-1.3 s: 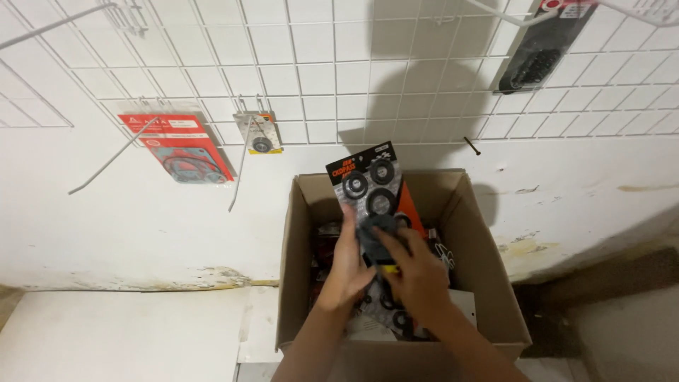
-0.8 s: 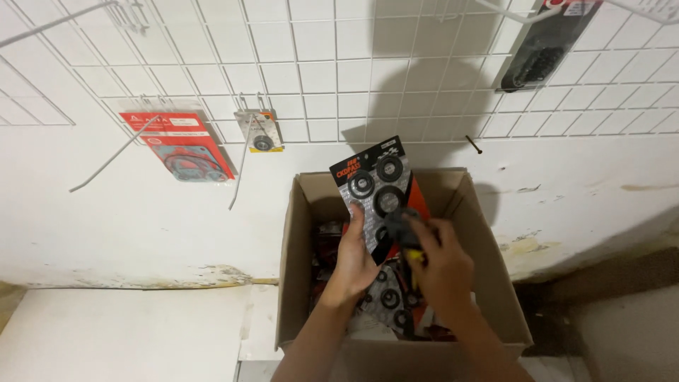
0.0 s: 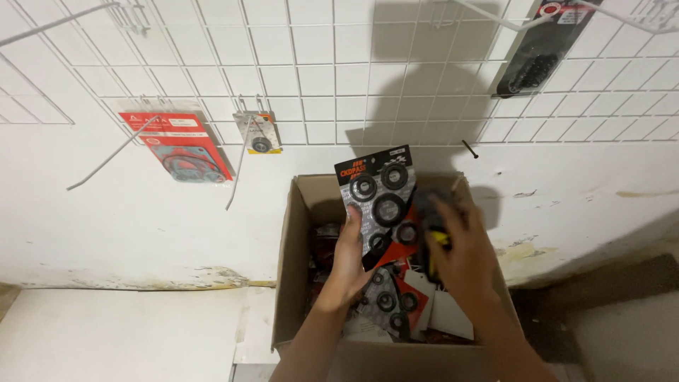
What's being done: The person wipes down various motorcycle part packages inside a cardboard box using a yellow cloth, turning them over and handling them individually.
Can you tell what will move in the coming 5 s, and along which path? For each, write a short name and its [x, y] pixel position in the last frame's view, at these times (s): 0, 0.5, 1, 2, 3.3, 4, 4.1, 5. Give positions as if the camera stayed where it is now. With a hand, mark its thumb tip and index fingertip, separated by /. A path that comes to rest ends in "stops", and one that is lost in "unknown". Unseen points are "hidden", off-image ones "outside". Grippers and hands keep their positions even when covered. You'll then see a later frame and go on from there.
black and orange oil seal pack: [383, 207] [378, 208] [396, 223] [399, 219] [407, 227] [389, 208] [391, 211] [384, 206]
gray and yellow cloth: [433, 225] [410, 242] [416, 204] [447, 192] [431, 198] [380, 248] [379, 237] [390, 257]
left hand: [350, 207]/[380, 194] [348, 197]/[363, 189] [371, 213]/[373, 209] [373, 214]/[378, 202] [394, 209]/[391, 205] [347, 191]/[394, 209] [352, 196]/[392, 208] [364, 208]/[386, 204]
right hand: [428, 233]/[435, 198] [409, 258]/[407, 224] [414, 217]/[416, 180] [443, 199]/[453, 170] [428, 210]/[439, 182] [383, 265]/[374, 237] [389, 251]/[378, 219] [404, 282]/[391, 241]

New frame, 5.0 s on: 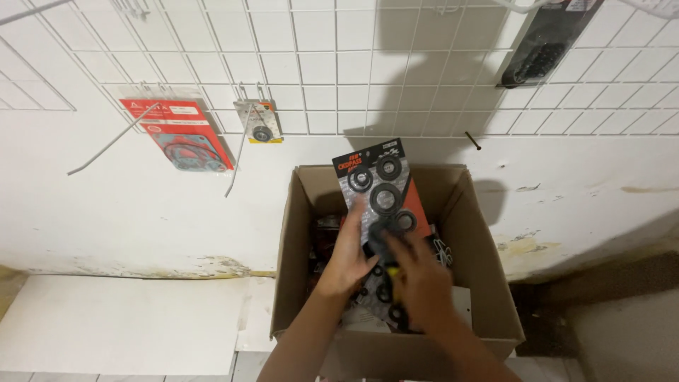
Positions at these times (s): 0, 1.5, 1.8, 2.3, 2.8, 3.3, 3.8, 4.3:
black and orange oil seal pack: [381, 197] [398, 209] [394, 210] [397, 213] [400, 213] [399, 211] [406, 217] [382, 204]
gray and yellow cloth: [386, 249] [410, 200] [427, 187] [400, 191] [392, 198] [426, 184] [402, 198] [405, 226]
left hand: [360, 199]/[383, 195] [380, 201]/[379, 189] [375, 197]/[379, 184] [378, 209]/[385, 194] [374, 209]/[382, 202] [371, 207]/[379, 201] [383, 210]/[386, 207] [354, 185]/[371, 179]
right hand: [400, 274]/[387, 233] [411, 222]/[407, 177] [427, 195]/[433, 160] [403, 210]/[407, 180] [392, 215]/[393, 184] [425, 189]/[432, 163] [401, 213]/[405, 178] [414, 240]/[405, 206]

